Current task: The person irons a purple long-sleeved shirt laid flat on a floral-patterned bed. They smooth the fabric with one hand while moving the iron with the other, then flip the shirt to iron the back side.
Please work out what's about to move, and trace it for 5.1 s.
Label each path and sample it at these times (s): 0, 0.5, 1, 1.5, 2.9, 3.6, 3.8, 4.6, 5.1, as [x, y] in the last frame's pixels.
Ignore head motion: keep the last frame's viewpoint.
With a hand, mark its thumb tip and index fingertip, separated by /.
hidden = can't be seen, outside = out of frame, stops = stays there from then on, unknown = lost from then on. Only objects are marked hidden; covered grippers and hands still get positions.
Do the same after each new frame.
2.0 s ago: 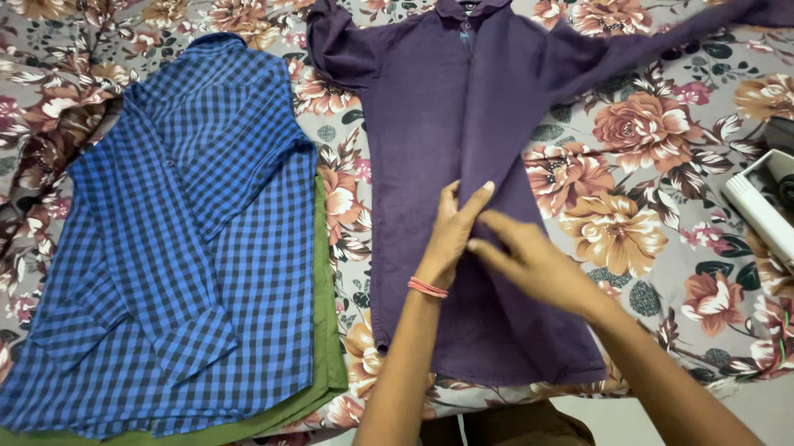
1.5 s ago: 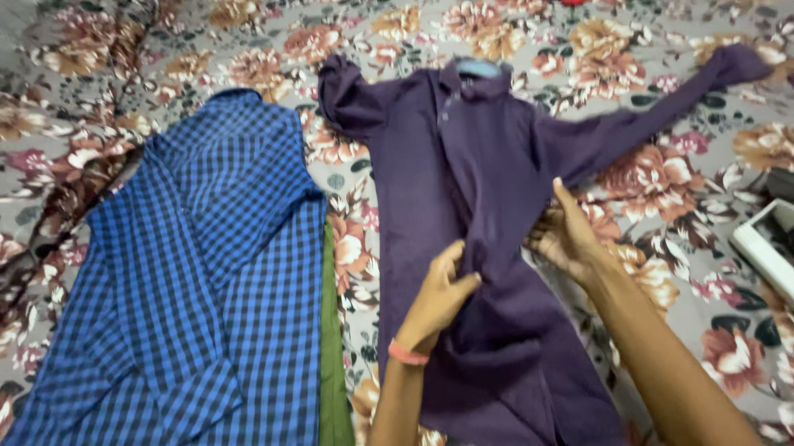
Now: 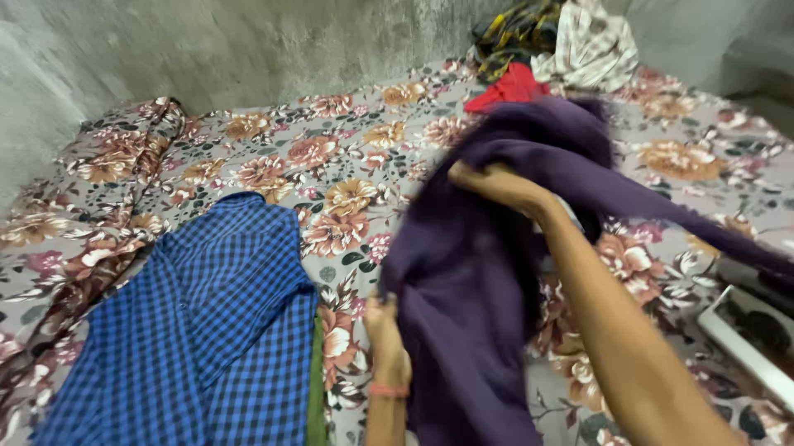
purple long-sleeved shirt: [478, 266] [426, 261] [427, 265] [425, 265] [464, 280] [476, 321] [478, 326] [470, 311] [462, 319]
left hand: [397, 296]/[396, 289] [391, 316]/[362, 303] [386, 323]/[364, 309] [389, 327]/[370, 312] [392, 354]/[404, 347] [364, 428]/[357, 414] [364, 425]/[341, 407] [437, 392]/[424, 380] outside/[407, 425]
right hand: [460, 173]/[478, 167] [525, 244]/[534, 227] [535, 208]/[547, 210] [411, 196]/[426, 180] [567, 312]/[554, 318] [667, 380]/[671, 385] [666, 385]/[687, 377] outside/[491, 429] outside

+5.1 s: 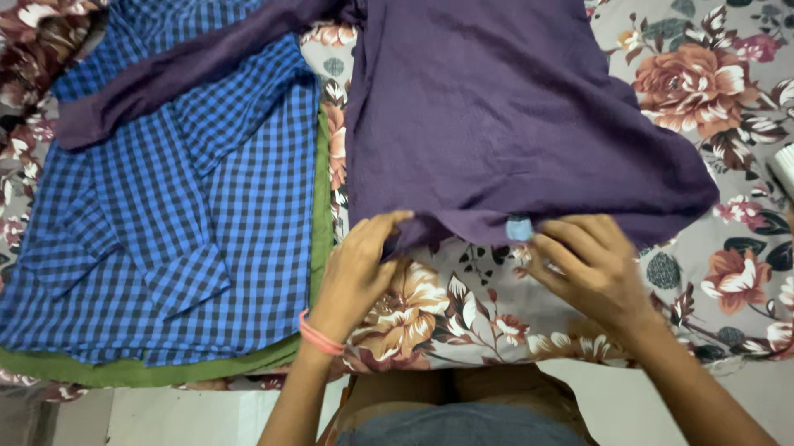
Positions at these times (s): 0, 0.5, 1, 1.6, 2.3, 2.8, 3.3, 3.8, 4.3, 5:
purple long-sleeved shirt: [484, 99] [481, 132] [482, 122] [490, 116] [492, 150] [484, 105] [503, 117] [487, 97] [481, 96] [489, 100]
left hand: [390, 259]/[405, 214] [465, 298]/[449, 243] [499, 282]/[524, 254] [406, 302]/[434, 245] [351, 318]/[386, 259] [366, 96]/[369, 82] outside outside outside [455, 128]/[449, 83]
right hand: [534, 254]/[540, 240] [552, 284]/[548, 262] [648, 226]/[630, 182] [687, 219]/[648, 169] [700, 300]/[646, 250] [612, 106]/[602, 72] outside outside outside [499, 129]/[518, 78]

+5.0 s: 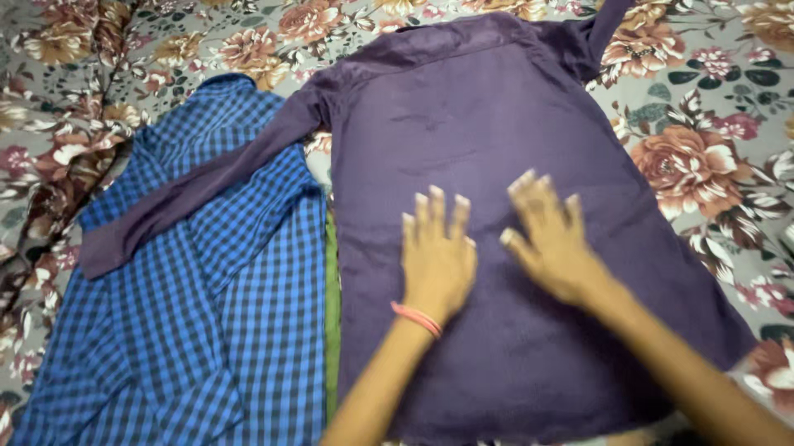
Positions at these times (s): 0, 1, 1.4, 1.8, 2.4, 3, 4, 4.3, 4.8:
white electric iron: outside outside outside outside [626, 276] [597, 188] [620, 175] [647, 239] [656, 231]
left hand: [467, 241]/[457, 201] [580, 316]/[570, 266] [673, 290]/[667, 241] [671, 293]/[665, 246] [545, 283]/[527, 242] [557, 271]/[540, 226] stops
right hand: [510, 239]/[521, 190] [589, 324]/[592, 278] [790, 272]/outside outside [626, 253]/[636, 198] [612, 167]/[619, 116] [639, 153]/[649, 103] [667, 219]/[683, 166] [687, 215]/[706, 165]

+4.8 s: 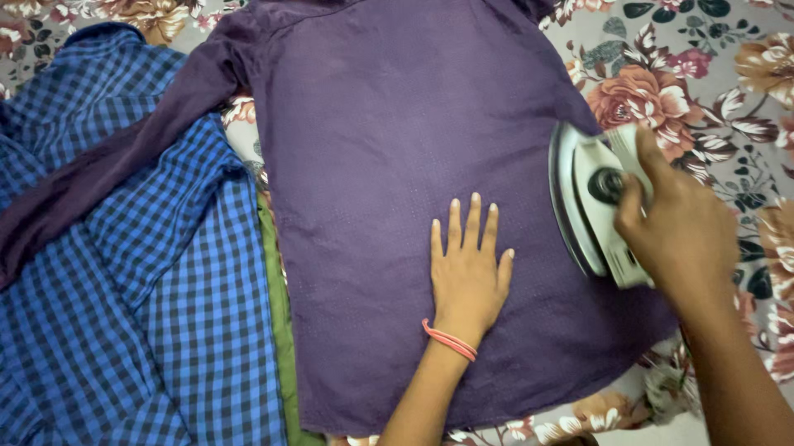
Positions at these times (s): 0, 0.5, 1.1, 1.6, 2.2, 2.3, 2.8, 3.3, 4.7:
white electric iron: [603, 204] [643, 277] [648, 250] [563, 303] [520, 251] [515, 232] [546, 314] [530, 215] [605, 297]
left hand: [510, 253]/[491, 205] [508, 259]/[493, 214] [509, 261]/[493, 215] [518, 335]/[483, 269] [477, 252]/[444, 203] [475, 253]/[443, 204] [473, 270]/[438, 219] stops
right hand: [632, 186]/[648, 132] [665, 263]/[678, 206] [666, 230]/[683, 175] [583, 281]/[586, 221] [547, 245]/[550, 188] [539, 216]/[540, 162] [564, 296]/[569, 231] [540, 192]/[546, 137] [616, 280]/[631, 217]

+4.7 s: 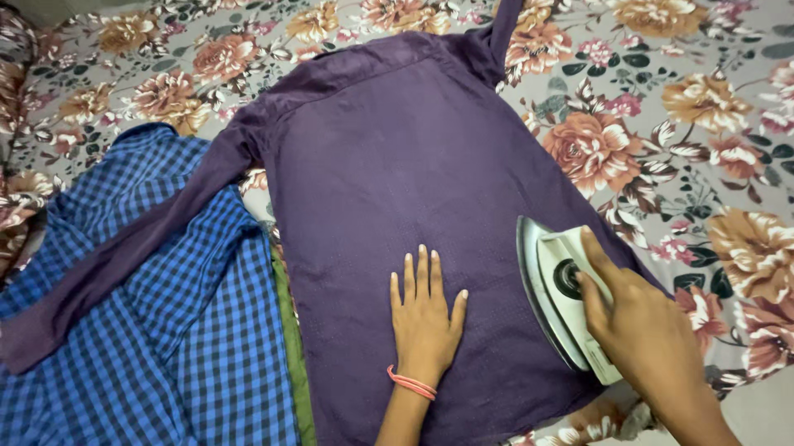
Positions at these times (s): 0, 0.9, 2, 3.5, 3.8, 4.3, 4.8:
white electric iron: [568, 295] [618, 309] [515, 323] [477, 361] [362, 328] [324, 289] [386, 375]
left hand: [463, 291]/[429, 252] [461, 293]/[428, 253] [432, 315]/[408, 279] [391, 371]/[339, 351] [360, 381]/[315, 360] [352, 388]/[310, 367] [360, 415]/[324, 384]
right hand: [583, 283]/[586, 228] [638, 296]/[645, 242] [526, 308]/[522, 254] [477, 344]/[467, 284] [363, 320]/[344, 263] [337, 285]/[307, 247] [417, 377]/[374, 333]

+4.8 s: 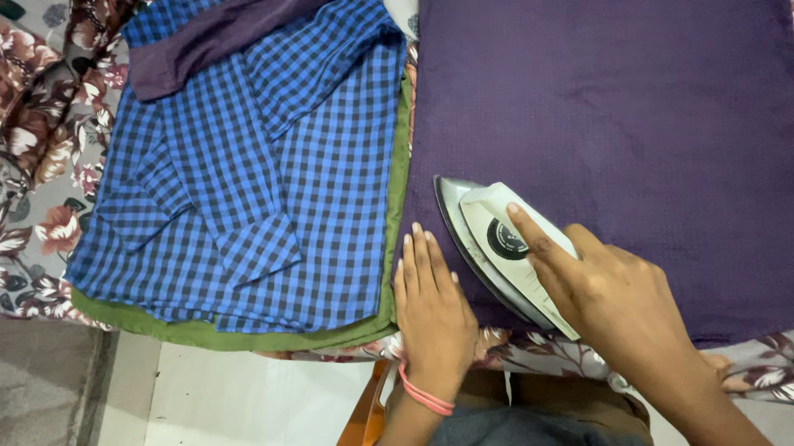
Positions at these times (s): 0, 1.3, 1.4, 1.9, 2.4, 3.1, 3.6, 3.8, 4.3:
white electric iron: [506, 250] [497, 298] [502, 304] [515, 339] [650, 214] [646, 190] [677, 199] [699, 146] [748, 224]
left hand: [451, 276]/[426, 235] [418, 302]/[390, 270] [417, 304]/[390, 270] [405, 312]/[385, 268] [550, 200]/[533, 148] [545, 210]/[526, 165] stops
right hand: [538, 265]/[514, 202] [537, 322]/[493, 273] [539, 335]/[492, 283] [553, 365]/[510, 314] [683, 215]/[695, 149] [676, 202]/[694, 130] [708, 210]/[730, 149] [724, 154]/[755, 86] [782, 239]/outside

